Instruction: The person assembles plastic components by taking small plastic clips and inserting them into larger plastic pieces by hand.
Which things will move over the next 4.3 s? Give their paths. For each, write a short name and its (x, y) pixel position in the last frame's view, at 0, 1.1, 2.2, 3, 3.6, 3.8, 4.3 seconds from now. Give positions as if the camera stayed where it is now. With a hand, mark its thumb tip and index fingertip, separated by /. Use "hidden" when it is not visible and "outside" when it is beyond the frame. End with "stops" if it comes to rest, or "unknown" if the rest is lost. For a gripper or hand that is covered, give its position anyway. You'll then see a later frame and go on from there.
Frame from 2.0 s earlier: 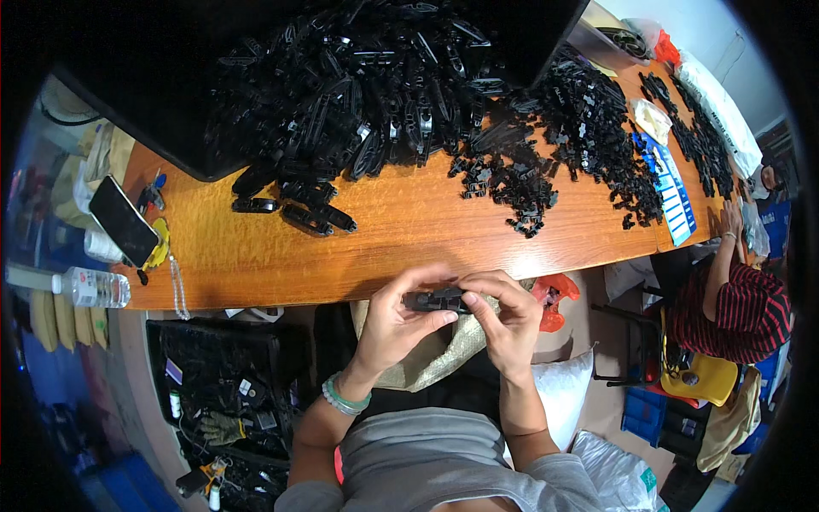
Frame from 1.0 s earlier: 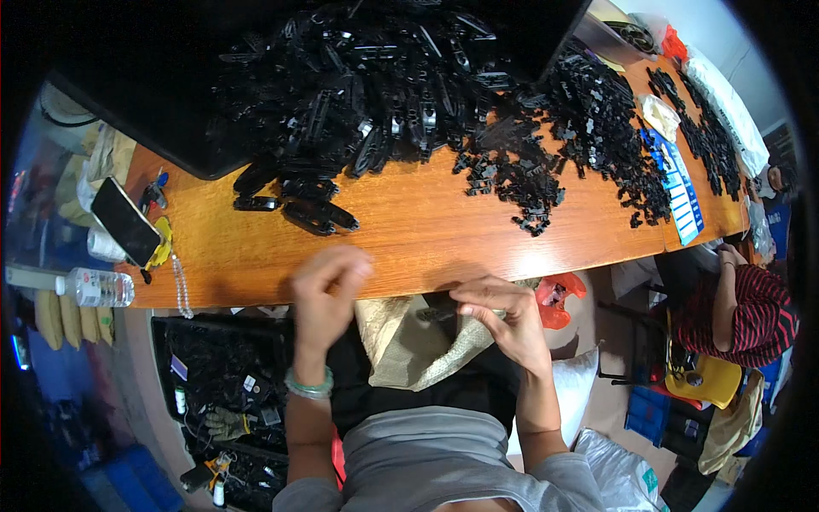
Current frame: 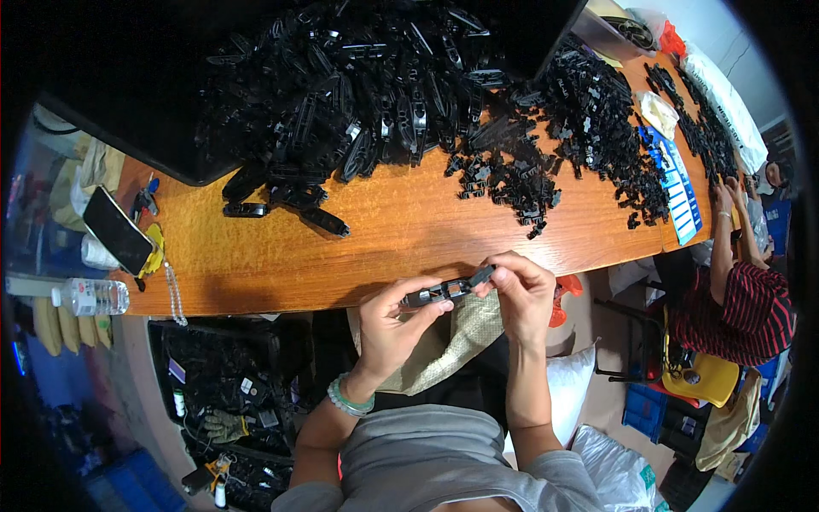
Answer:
long black plastic shell: (325, 221) (325, 221) (344, 224) (452, 291) (440, 301) (436, 314) hidden
long black plastic shell: (297, 196) (297, 196) (297, 196) (297, 196) (297, 196) (297, 196) (308, 208)
small black plastic clip: (481, 275) (454, 295) hidden hidden hidden hidden hidden
small black plastic clip: hidden hidden (532, 247) (457, 288) (451, 295) hidden hidden
left hand: (441, 305)/(436, 281) (445, 309)/(442, 293) (332, 236)/(332, 218) (455, 302)/(444, 269) (441, 307)/(438, 293) (435, 311)/(441, 296) (302, 220)/(294, 202)
right hand: (488, 274)/(485, 257) (463, 305)/(466, 285) (540, 242)/(543, 230) (466, 291)/(467, 278) (458, 305)/(462, 288) (458, 311)/(460, 296) (538, 232)/(536, 218)

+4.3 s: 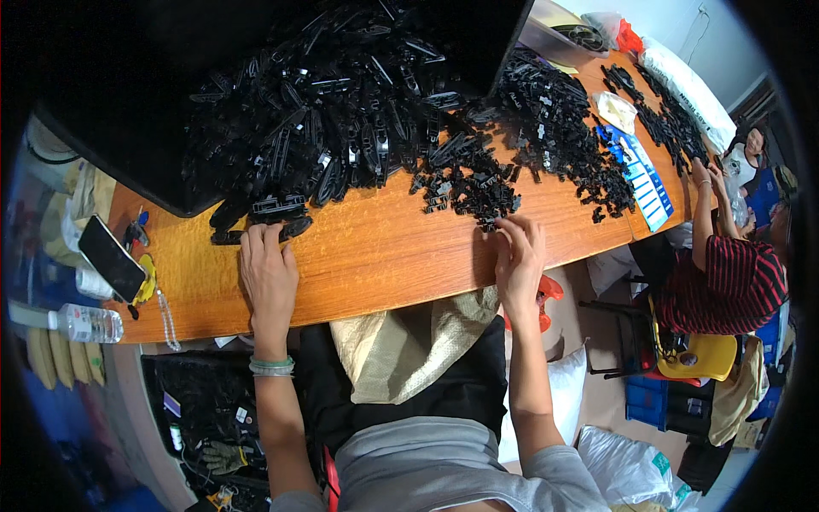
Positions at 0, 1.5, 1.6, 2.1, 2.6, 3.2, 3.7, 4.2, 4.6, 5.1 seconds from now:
long black plastic shell: (289, 230) (414, 315) (412, 326) hidden hidden hidden hidden hidden hidden hidden
long black plastic shell: (230, 237) (230, 237) (230, 237) (230, 237) (230, 237) (240, 255) (274, 287) (374, 316) (382, 310) hidden
bunch of black plastic shells: hidden hidden hidden (243, 160) (303, 189) (302, 216) stops
small black plastic clip: hidden hidden hidden (440, 207) (330, 293) (332, 273) (369, 270) (395, 309) (400, 304) hidden
left hand: (285, 244)/(276, 227) (416, 318)/(417, 303) (407, 322)/(415, 309) (239, 154)/(234, 141) (313, 161)/(290, 150) (239, 252)/(233, 217) (285, 286)/(272, 272) (390, 324)/(380, 301) (390, 318)/(387, 301) (389, 256)/(384, 231)
right hand: (504, 236)/(501, 224) (438, 316)/(435, 296) (437, 326)/(433, 309) (455, 219)/(448, 201) (346, 294)/(343, 286) (345, 274)/(344, 262) (385, 268)/(374, 264) (403, 313)/(401, 301) (404, 315)/(401, 296) (442, 293)/(438, 277)

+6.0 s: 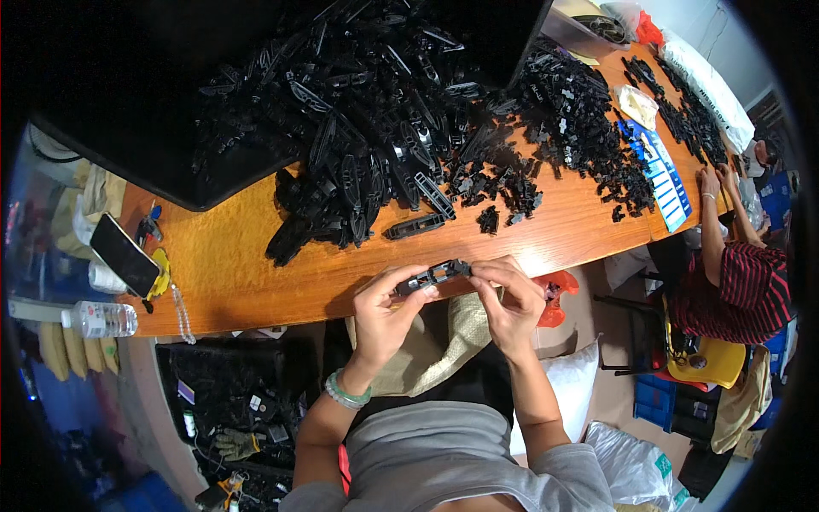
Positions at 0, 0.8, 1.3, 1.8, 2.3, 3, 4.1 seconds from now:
long black plastic shell: (430, 276) (427, 294) (436, 309) hidden hidden hidden hidden
long black plastic shell: (416, 227) (416, 227) (416, 227) (411, 247) (433, 286) (449, 291) hidden
long black plastic shell: (434, 195) (434, 195) (434, 195) (434, 195) (434, 195) (434, 195) (437, 274)
small black plastic clip: (459, 268) (441, 290) hidden hidden hidden hidden hidden
small black plastic clip: hidden hidden hidden (484, 202) (446, 281) (468, 288) hidden
left hand: (427, 290)/(422, 268) (436, 306)/(432, 288) (426, 284)/(425, 271) (411, 253)/(405, 236) (438, 297)/(438, 273) (448, 299)/(454, 285) (444, 281)/(444, 262)
right hand: (471, 280)/(476, 271) (455, 312)/(452, 294) (466, 293)/(462, 285) (483, 201)/(484, 199) (456, 279)/(457, 273) (464, 298)/(465, 277) (465, 278)/(465, 261)

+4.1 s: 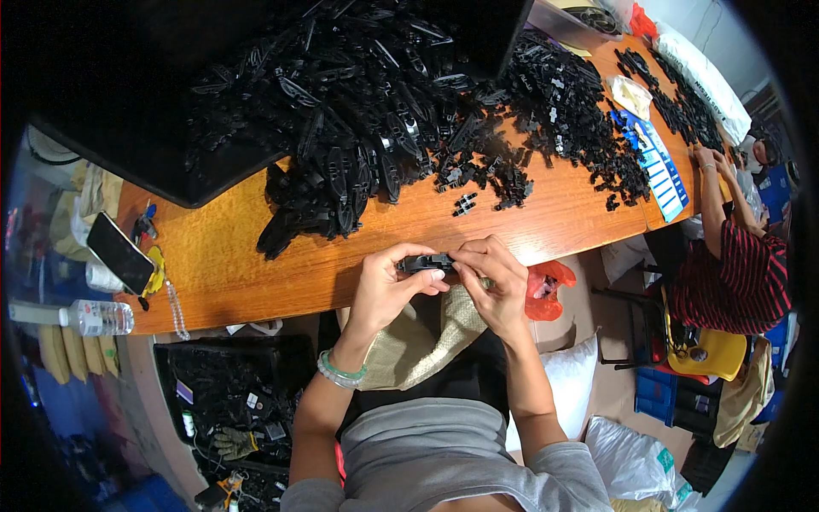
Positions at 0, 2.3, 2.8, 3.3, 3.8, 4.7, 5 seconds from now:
long black plastic shell: hidden hidden hidden hidden (335, 202) (425, 270) (423, 310)
small black plastic clip: (465, 206) (465, 206) (465, 206) (465, 206) (465, 212) (431, 266) hidden
left hand: (435, 271)/(435, 252) (435, 292)/(434, 261) (443, 296)/(441, 277) (370, 225)/(358, 222) (358, 192)/(338, 192) (425, 278)/(425, 260) (378, 262)/(395, 246)
right hand: (456, 268)/(455, 250) (468, 285)/(469, 272) (456, 294)/(457, 278) (452, 298)/(446, 285) (472, 211)/(466, 197) (441, 274)/(442, 256) (443, 296)/(434, 281)

